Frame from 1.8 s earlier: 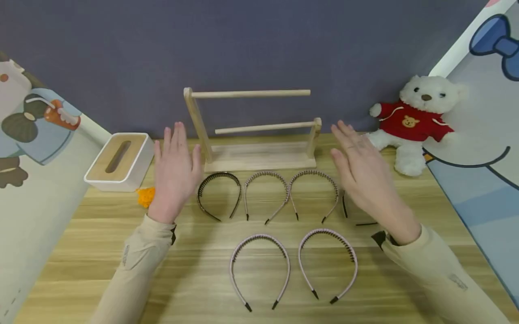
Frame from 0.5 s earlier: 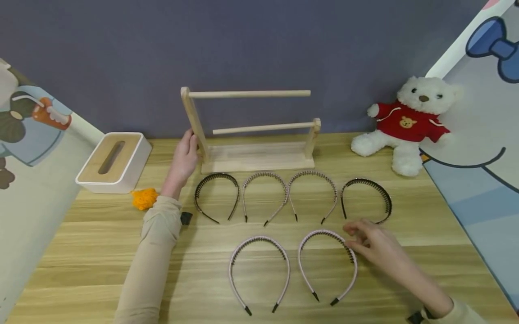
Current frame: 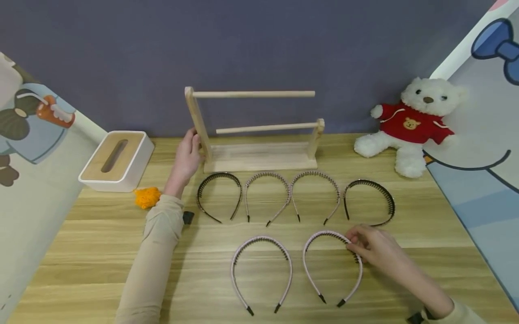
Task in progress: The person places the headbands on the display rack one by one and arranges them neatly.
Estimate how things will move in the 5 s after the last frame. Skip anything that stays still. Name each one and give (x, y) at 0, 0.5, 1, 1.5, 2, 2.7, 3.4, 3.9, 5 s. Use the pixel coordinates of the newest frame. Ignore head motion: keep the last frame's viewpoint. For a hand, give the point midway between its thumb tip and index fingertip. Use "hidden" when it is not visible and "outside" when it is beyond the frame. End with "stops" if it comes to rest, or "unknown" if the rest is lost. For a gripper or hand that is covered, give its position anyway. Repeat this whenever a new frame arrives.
pink toothed headband: (332, 264) (335, 262) (338, 241) (333, 207) (331, 175) (335, 143) (328, 113) (318, 101) (280, 97)
right hand: (349, 247) (353, 246) (360, 226) (356, 194) (350, 168) (350, 141) (340, 106) (329, 92) (285, 89)

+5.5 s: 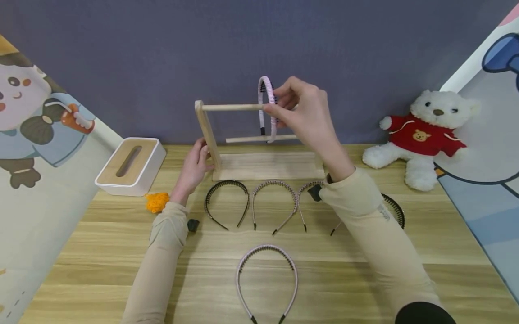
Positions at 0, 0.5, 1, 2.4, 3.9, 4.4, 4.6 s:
pink toothed headband: (268, 106) (246, 107) (225, 110) (215, 123) stops
right hand: (271, 102) (248, 103) (224, 106) (207, 113) (258, 179) (273, 219) (277, 230)

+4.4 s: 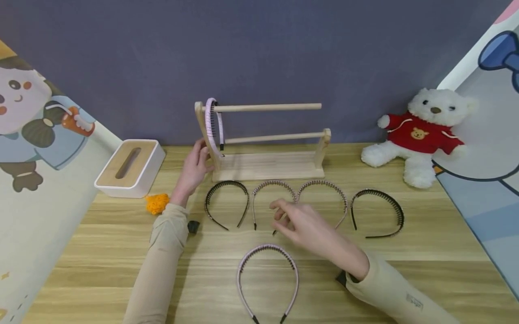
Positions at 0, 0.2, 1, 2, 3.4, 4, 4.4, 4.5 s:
pink toothed headband: (268, 280) (268, 280) (267, 280) (269, 278) (284, 236) (304, 205) (319, 183) (321, 182)
right hand: (273, 218) (277, 229) (282, 256) (284, 259) (303, 217) (321, 191) (336, 171) (338, 170)

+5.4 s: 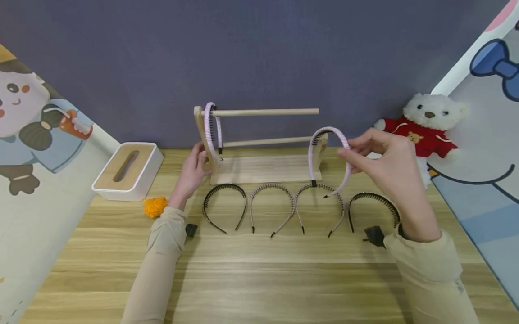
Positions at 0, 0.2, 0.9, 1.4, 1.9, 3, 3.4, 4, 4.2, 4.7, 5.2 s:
pink toothed headband: (329, 160) (332, 155) (333, 142) (331, 134) (328, 127) (297, 120) (280, 118) (261, 116) (255, 113) (243, 114) (235, 124)
right hand: (347, 151) (349, 146) (350, 134) (346, 126) (341, 119) (307, 112) (289, 111) (268, 111) (261, 110) (247, 112) (236, 120)

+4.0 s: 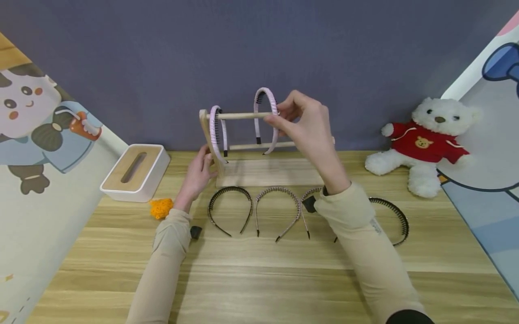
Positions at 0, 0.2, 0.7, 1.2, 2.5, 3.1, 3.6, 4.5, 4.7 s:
pink toothed headband: (266, 119) (260, 116) (248, 117) (240, 126) (242, 135) stops
right hand: (273, 114) (267, 113) (252, 115) (242, 123) (239, 126) (260, 116) (287, 122) (344, 134) (353, 137)

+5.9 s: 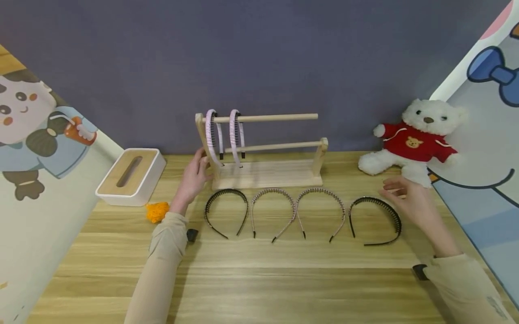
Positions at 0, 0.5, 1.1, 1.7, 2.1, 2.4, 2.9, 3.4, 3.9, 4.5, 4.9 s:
black toothed headband with rhinestones: (375, 221) (375, 220) (374, 216) (376, 213) (375, 208) (376, 203) (375, 195) (372, 187) (369, 180) (361, 165) (355, 157)
right hand: (388, 189) (398, 208) (398, 211) (402, 208) (403, 203) (403, 197) (403, 186) (395, 175) (390, 165) (383, 152) (376, 143)

